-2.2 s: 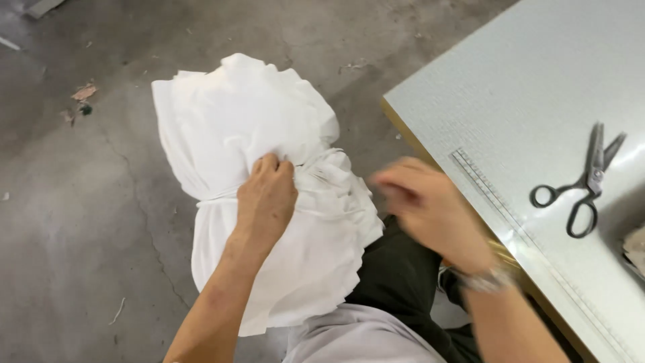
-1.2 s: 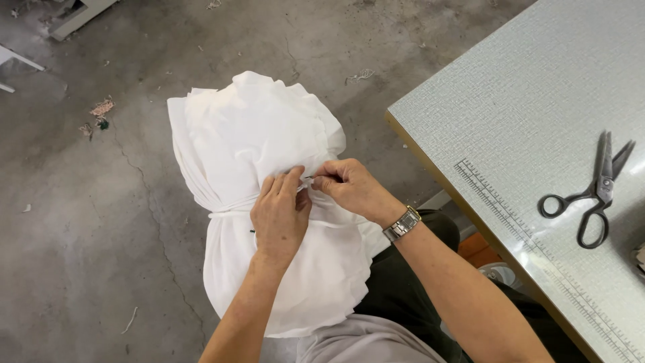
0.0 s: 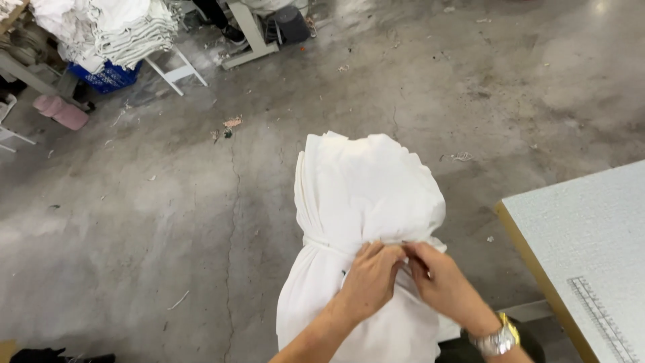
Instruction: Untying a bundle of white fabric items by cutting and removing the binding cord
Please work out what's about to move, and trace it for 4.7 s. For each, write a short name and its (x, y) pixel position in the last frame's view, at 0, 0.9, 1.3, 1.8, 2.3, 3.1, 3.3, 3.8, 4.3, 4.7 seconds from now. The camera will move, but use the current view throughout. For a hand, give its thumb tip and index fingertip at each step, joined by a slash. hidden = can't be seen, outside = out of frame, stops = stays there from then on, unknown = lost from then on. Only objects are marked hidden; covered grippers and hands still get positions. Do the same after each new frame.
white binding cord: (378, 247) (382, 239) (382, 236) (383, 237) (384, 237) (390, 242) stops
right hand: (410, 261)/(399, 254) (407, 253)/(408, 257) (408, 254)/(411, 257) (406, 253)/(404, 252) (408, 241)/(399, 237) (408, 249)/(402, 242) (406, 250)/(400, 244) (408, 251)/(403, 245) (403, 248)/(406, 242) (408, 249)/(410, 250)

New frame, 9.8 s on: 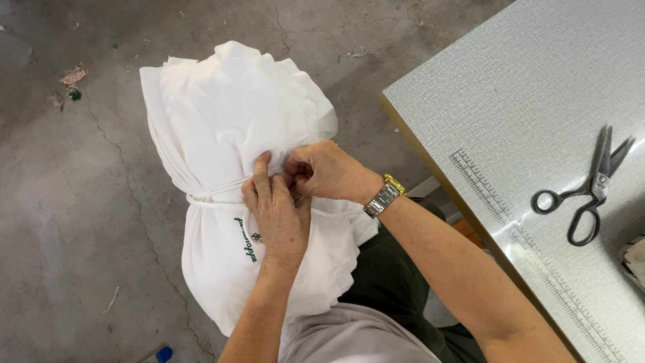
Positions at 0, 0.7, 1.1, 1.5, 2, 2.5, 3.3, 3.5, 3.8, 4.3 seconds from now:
left hand: (295, 183)/(290, 183) (295, 183)/(290, 184) (293, 182)/(290, 182) (294, 181)/(289, 185) (291, 187)/(289, 187) (290, 188)/(288, 189) (283, 178)/(284, 181) stops

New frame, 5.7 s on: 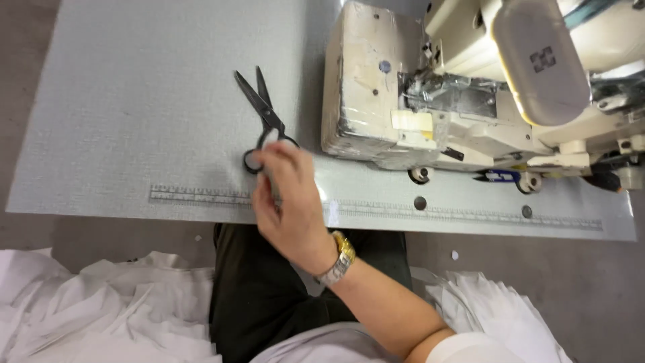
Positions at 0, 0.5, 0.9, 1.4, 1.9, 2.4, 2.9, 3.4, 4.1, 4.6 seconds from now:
black-handled metal scissors: (270, 119) (270, 113) (206, 178) (49, 340) outside outside outside (16, 355) (42, 334) (10, 359)
right hand: (266, 180)/(256, 161) (270, 122)/(266, 87) (172, 183)/(176, 168) (36, 345)/(53, 353) outside outside outside outside (27, 357)/(13, 360) outside

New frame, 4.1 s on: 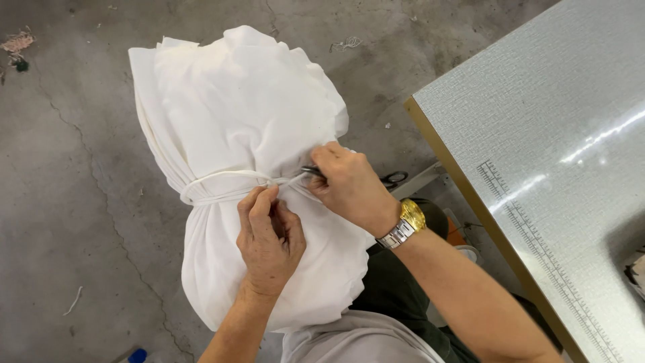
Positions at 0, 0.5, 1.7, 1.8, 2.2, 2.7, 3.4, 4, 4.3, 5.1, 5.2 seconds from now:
white binding cord: (280, 183) (279, 180) (253, 180) (252, 182) (265, 183) (266, 191) (258, 190) (298, 210) (292, 193) (264, 205) (265, 200)
black-handled metal scissors: (338, 175) (326, 174) (340, 193) (362, 184) (439, 193) (422, 201) (334, 196) (496, 274) (449, 233) (395, 194) (384, 196)
left hand: (278, 205)/(274, 189) (287, 201)/(281, 179) outside outside (238, 193)/(230, 164) (242, 221)/(242, 245) (206, 218)/(199, 219) (282, 209)/(284, 199) (153, 220)/(151, 223) (44, 255)/outside (93, 256)/outside
right hand: (319, 178)/(317, 174) (320, 175)/(310, 167) (315, 191)/(327, 201) (333, 185)/(341, 201) (416, 160)/(416, 171) (398, 184)/(393, 177) (314, 193)/(317, 189) (485, 268)/(457, 291) (452, 175)/(417, 204) (369, 195)/(361, 175) (356, 200)/(349, 181)

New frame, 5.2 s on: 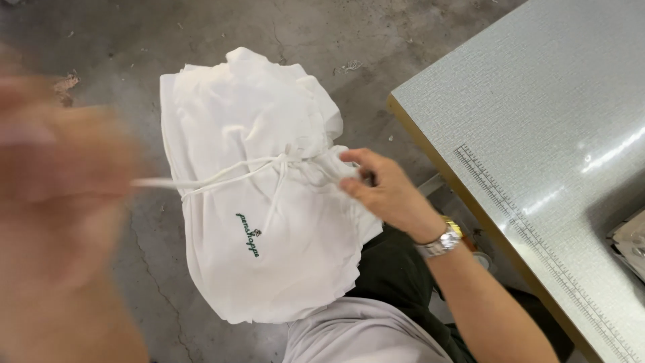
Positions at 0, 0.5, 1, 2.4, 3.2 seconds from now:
bundle of white fabric pieces: (264, 187) (264, 187) (264, 187) (263, 180) (258, 173)
white binding cord: (260, 165) (298, 191) (354, 169) hidden hidden
black-handled metal scissors: (369, 178) (339, 193) (463, 187) (406, 252) (347, 157)
left hand: (133, 171)/(65, 263) (258, 204)/(246, 201) (119, 160)/(104, 184) unknown
right hand: (344, 182)/(338, 167) (325, 207)/(325, 202) (439, 185)/(431, 162) (374, 279)/(396, 232) (337, 177)/(337, 174)

